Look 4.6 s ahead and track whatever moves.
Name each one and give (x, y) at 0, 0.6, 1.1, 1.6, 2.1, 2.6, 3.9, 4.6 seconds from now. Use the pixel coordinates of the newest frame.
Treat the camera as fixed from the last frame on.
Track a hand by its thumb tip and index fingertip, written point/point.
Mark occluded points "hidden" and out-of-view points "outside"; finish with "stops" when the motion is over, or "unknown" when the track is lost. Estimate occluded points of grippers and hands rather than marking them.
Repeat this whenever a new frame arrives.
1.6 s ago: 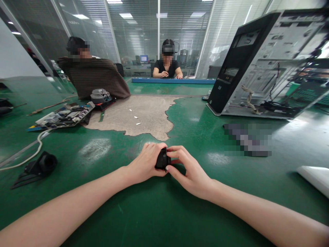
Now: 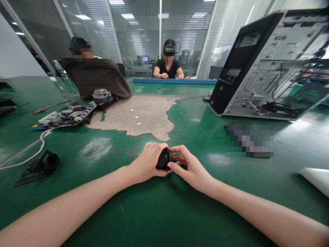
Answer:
right hand: (170, 165)/(169, 154) (170, 165)/(169, 154) (171, 164)/(169, 154) (172, 165)/(170, 158) (172, 166)/(169, 161) (171, 166)/(168, 157) stops

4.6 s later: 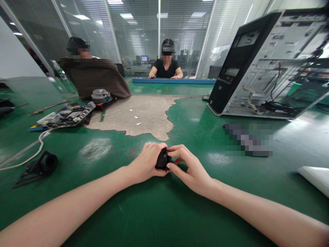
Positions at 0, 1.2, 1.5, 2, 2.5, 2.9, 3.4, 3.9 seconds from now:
black plastic housing: (161, 160) (161, 160) (161, 160) (161, 160) (162, 160) (162, 160) (162, 159) (155, 156)
black plastic ring nut: (169, 160) (169, 160) (169, 159) (169, 159) (169, 159) (169, 160) (169, 158) (178, 153)
right hand: (171, 166)/(167, 158) (172, 166)/(169, 161) (171, 167)/(166, 154) (170, 165)/(167, 152) (171, 165)/(167, 153) (171, 165)/(168, 157) (170, 165)/(168, 154) (176, 160)/(179, 150)

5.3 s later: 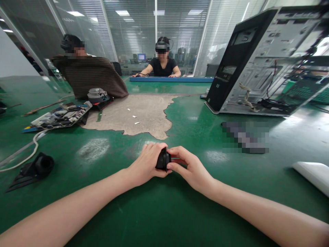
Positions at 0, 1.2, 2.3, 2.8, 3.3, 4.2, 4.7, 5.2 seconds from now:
left hand: (168, 169)/(167, 150) (168, 171)/(168, 151) (168, 171)/(168, 150) (168, 171)/(168, 150) (168, 171)/(168, 150) (169, 177)/(168, 148) (165, 172)/(169, 150) (165, 172)/(168, 151)

